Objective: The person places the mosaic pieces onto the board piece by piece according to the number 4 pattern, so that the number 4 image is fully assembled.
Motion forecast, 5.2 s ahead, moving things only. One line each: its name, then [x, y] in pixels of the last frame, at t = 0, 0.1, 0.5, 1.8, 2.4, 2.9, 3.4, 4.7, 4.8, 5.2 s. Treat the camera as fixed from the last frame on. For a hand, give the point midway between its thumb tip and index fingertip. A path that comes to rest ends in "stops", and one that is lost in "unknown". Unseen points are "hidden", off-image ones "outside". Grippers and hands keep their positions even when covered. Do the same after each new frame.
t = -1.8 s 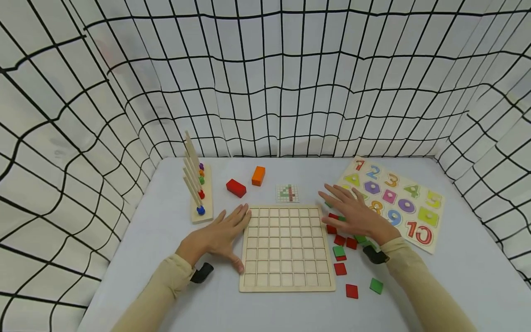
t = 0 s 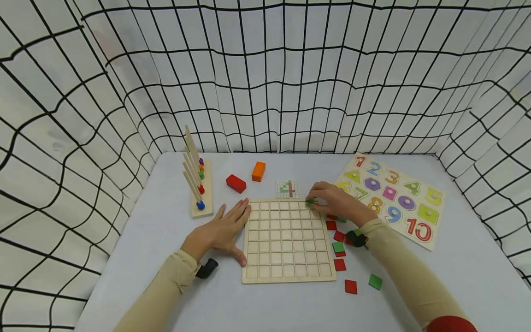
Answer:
green square mosaic tile: [309, 201] [306, 202] [296, 206] stops
green square mosaic tile: [342, 219] [342, 219] [342, 219] [342, 219] [342, 219] [341, 218] [331, 213] [286, 214] stops
right hand: [298, 205] [295, 205] [286, 209] [292, 205] [320, 214] [332, 221] [322, 217] [274, 216] stops

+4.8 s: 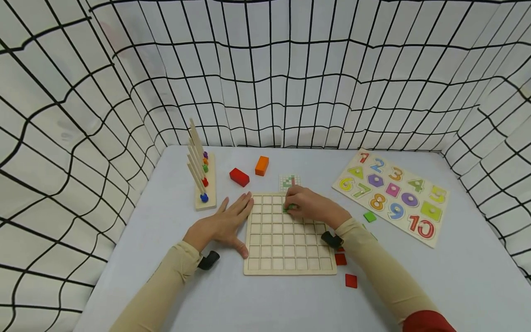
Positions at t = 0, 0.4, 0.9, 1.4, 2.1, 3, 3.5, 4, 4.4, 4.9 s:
lime green square mosaic tile: hidden hidden hidden hidden hidden [363, 228] [361, 227] [348, 221] [331, 215] [304, 215]
right hand: [277, 211] [277, 212] [278, 213] [293, 212] [319, 227] [347, 233] [347, 232] [335, 225] [318, 218] [294, 219]

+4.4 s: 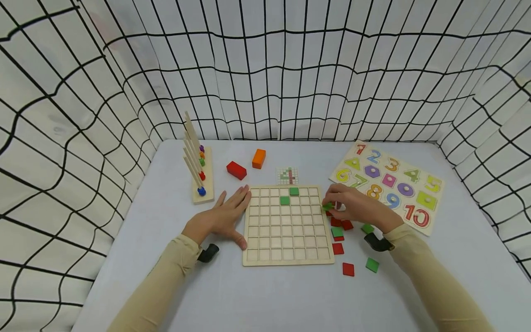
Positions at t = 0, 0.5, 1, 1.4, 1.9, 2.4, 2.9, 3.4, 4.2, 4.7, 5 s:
lime green square mosaic tile: [328, 207] [301, 208] [280, 210] [275, 210] stops
right hand: [315, 211] [291, 211] [270, 212] [266, 214] [266, 214] [273, 212] [291, 208] [313, 206] [347, 211] [354, 213] [349, 212]

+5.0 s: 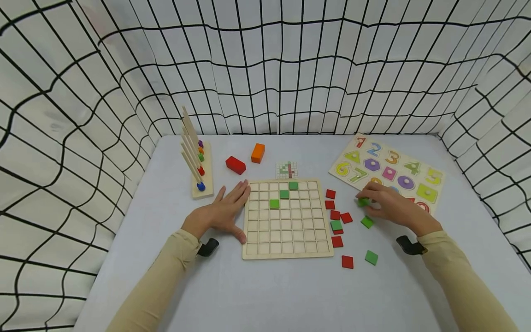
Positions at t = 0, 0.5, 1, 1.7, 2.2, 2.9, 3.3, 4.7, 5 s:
lime green square mosaic tile: [363, 202] [345, 199] [315, 203] [279, 213] [263, 215] stops
right hand: [349, 206] [333, 204] [306, 209] [271, 215] [254, 219] [254, 219] [255, 220] [310, 225] [321, 231]

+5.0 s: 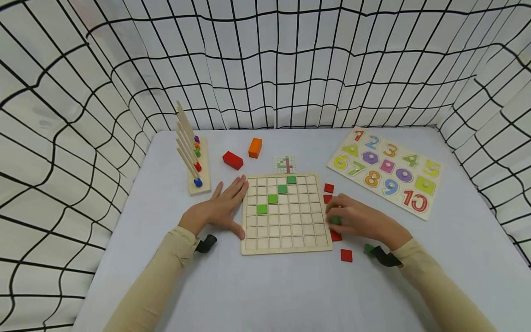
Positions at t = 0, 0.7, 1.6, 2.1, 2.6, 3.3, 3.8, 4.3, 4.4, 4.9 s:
green square mosaic tile: [335, 219] [335, 220] [291, 216] [267, 220] [263, 222] stops
right hand: [319, 226] [320, 224] [278, 221] [256, 224] [250, 225] [250, 226] [259, 222] [278, 220] [282, 219] [306, 221]

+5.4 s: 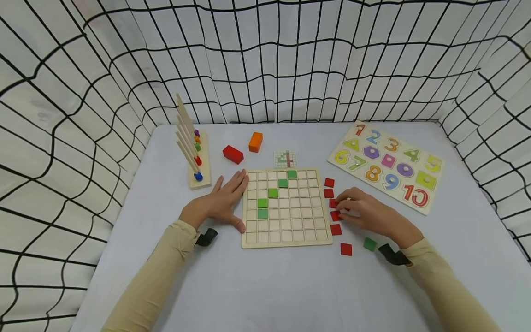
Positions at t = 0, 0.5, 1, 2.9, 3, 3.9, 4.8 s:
lime green square mosaic tile: [367, 211] [367, 212] [370, 214] [296, 215] [294, 214] [273, 214] [274, 213]
right hand: [328, 216] [345, 217] [355, 219] [287, 215] [285, 216] [264, 217] [280, 215]

